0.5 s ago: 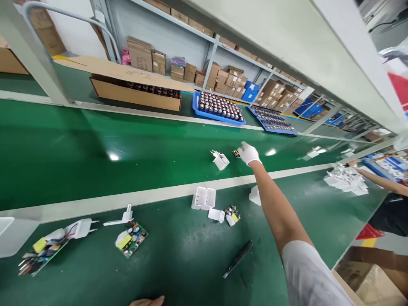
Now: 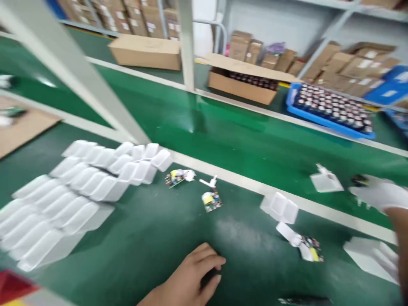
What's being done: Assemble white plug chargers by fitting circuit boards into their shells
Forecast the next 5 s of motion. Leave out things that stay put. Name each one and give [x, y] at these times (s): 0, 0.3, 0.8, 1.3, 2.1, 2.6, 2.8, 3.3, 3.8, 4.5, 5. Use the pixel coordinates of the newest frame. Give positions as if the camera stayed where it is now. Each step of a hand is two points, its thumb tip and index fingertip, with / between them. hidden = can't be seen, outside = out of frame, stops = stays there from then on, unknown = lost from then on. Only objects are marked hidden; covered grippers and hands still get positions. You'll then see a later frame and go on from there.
circuit board with plug cap: [361, 181] [322, 200] [204, 258] [184, 257] outside [148, 302] [148, 299] [150, 301] [156, 284] [157, 282] [162, 282]
white charger shell: [163, 159] [163, 159] [154, 209] [176, 243] [172, 265] [175, 265] [175, 264] [175, 270] [179, 257] [185, 268] [193, 265]
left hand: [218, 275]/[230, 269] [172, 227]/[178, 215] [150, 229]/[150, 232] [160, 267]/[159, 234] [159, 291]/[160, 258] [162, 287]/[166, 257] [162, 285]/[167, 257] [163, 291]/[168, 263] [164, 296]/[162, 254] [172, 303]/[172, 255] [161, 284]/[179, 258]

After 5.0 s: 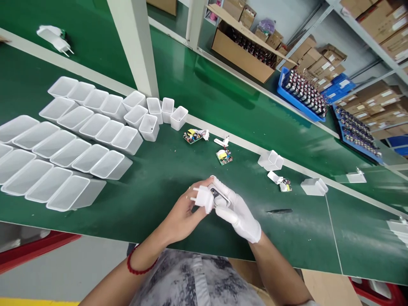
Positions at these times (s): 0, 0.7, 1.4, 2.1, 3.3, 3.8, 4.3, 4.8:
white charger shell: [219, 197] [217, 195] [214, 198] [220, 198] [243, 192] [251, 151] [261, 131] [272, 110]
circuit board with plug cap: [50, 35] [50, 35] [50, 35] [50, 35] [50, 35] [50, 35] [50, 35] [200, 87]
left hand: [210, 201]/[217, 187] [210, 196]/[214, 185] [207, 197]/[211, 181] [212, 195]/[217, 184] [229, 206]/[235, 189] [216, 193]/[219, 180] [184, 162]/[186, 153] [174, 127]/[181, 123]
right hand: [215, 207]/[210, 176] [211, 202]/[206, 188] [211, 201]/[205, 188] [217, 193]/[205, 183] [250, 183]/[234, 175] [253, 151]/[251, 147] unknown

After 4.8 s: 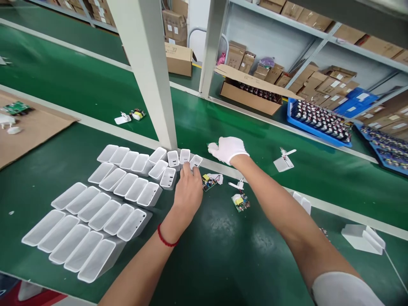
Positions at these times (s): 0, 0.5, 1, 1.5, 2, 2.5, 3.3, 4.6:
circuit board with plug cap: [214, 150] [225, 157] [231, 255] [232, 279] [234, 280] [240, 272] [239, 257] hidden
white charger shell: [196, 162] [190, 203] [202, 241] [220, 261] [225, 271] [234, 268] [236, 261] [259, 247]
left hand: [191, 178]/[197, 172] [190, 213]/[191, 214] [203, 252]/[202, 227] [224, 267]/[226, 242] [225, 270]/[232, 247] [236, 274]/[234, 243] [233, 265]/[236, 241] [243, 263]/[235, 229]
right hand: [213, 145]/[218, 141] [228, 162]/[233, 146] [243, 246]/[240, 216] [244, 277]/[238, 264] [244, 280]/[234, 261] [240, 286]/[228, 246] [236, 278]/[226, 249] [264, 240]/[253, 223]

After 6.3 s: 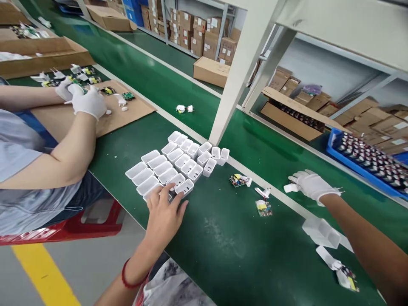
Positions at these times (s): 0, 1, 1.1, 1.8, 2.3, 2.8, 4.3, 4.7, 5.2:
circuit board with plug cap: hidden [272, 246] [266, 250] [263, 249] [262, 248] [262, 249] [254, 240] [254, 239] [251, 234]
white charger shell: [184, 187] [247, 236] [248, 239] [250, 242] [250, 241] [250, 241] [253, 238] stops
left hand: [182, 199]/[182, 195] [243, 246]/[247, 224] [246, 251]/[252, 226] [245, 252]/[256, 230] [246, 252]/[256, 229] [246, 255]/[256, 231] [248, 251]/[252, 225] [246, 241]/[251, 225] [245, 235]/[247, 227]

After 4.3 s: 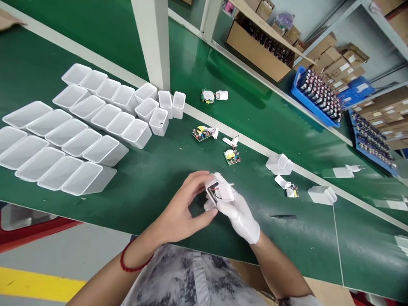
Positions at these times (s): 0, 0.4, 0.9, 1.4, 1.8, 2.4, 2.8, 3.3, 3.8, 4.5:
circuit board with plug cap: [217, 192] [218, 191] [216, 186] [219, 183] hidden hidden hidden hidden hidden hidden
white charger shell: [213, 193] [216, 196] [216, 194] [221, 189] [263, 190] [319, 144] [306, 136] [327, 149] stops
circuit board with plug cap: [208, 96] [208, 96] [208, 96] [208, 96] [208, 96] [208, 96] [208, 96] [291, 121] [303, 122] [215, 199]
white charger shell: [136, 133] [136, 133] [136, 133] [136, 133] [136, 133] [136, 133] [136, 133] [136, 133] [153, 149] [200, 195]
left hand: [213, 204]/[216, 177] [210, 195]/[216, 178] [210, 189]/[213, 180] [214, 184]/[213, 175] [227, 198]/[229, 184] [228, 199]/[232, 195] [196, 182]/[197, 175] [148, 152]/[138, 137] [156, 158]/[154, 163] [204, 203]/[209, 177]
right hand: [216, 205]/[211, 177] [216, 196]/[206, 180] [214, 191]/[204, 183] [224, 200]/[219, 177] [260, 179]/[241, 170] [293, 150]/[300, 137] [296, 138]/[303, 143] [276, 141]/[273, 131] [273, 147]/[276, 127] [224, 211]/[223, 197]

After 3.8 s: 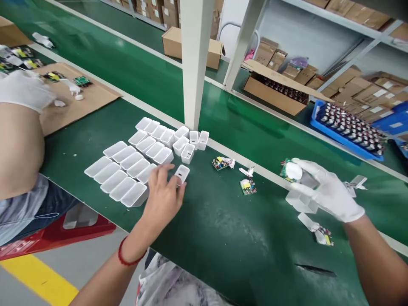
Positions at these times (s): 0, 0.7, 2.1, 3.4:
circuit board with plug cap: [292, 172] [230, 228] [229, 221] [233, 229]
white charger shell: [182, 175] [216, 221] [228, 221] [232, 226]
left hand: [184, 183]/[182, 187] [219, 229]/[225, 205] [233, 233]/[230, 206] [230, 229]/[236, 207]
right hand: [288, 181]/[290, 162] [237, 240]/[235, 225] [243, 237]/[240, 208] [232, 238]/[226, 222]

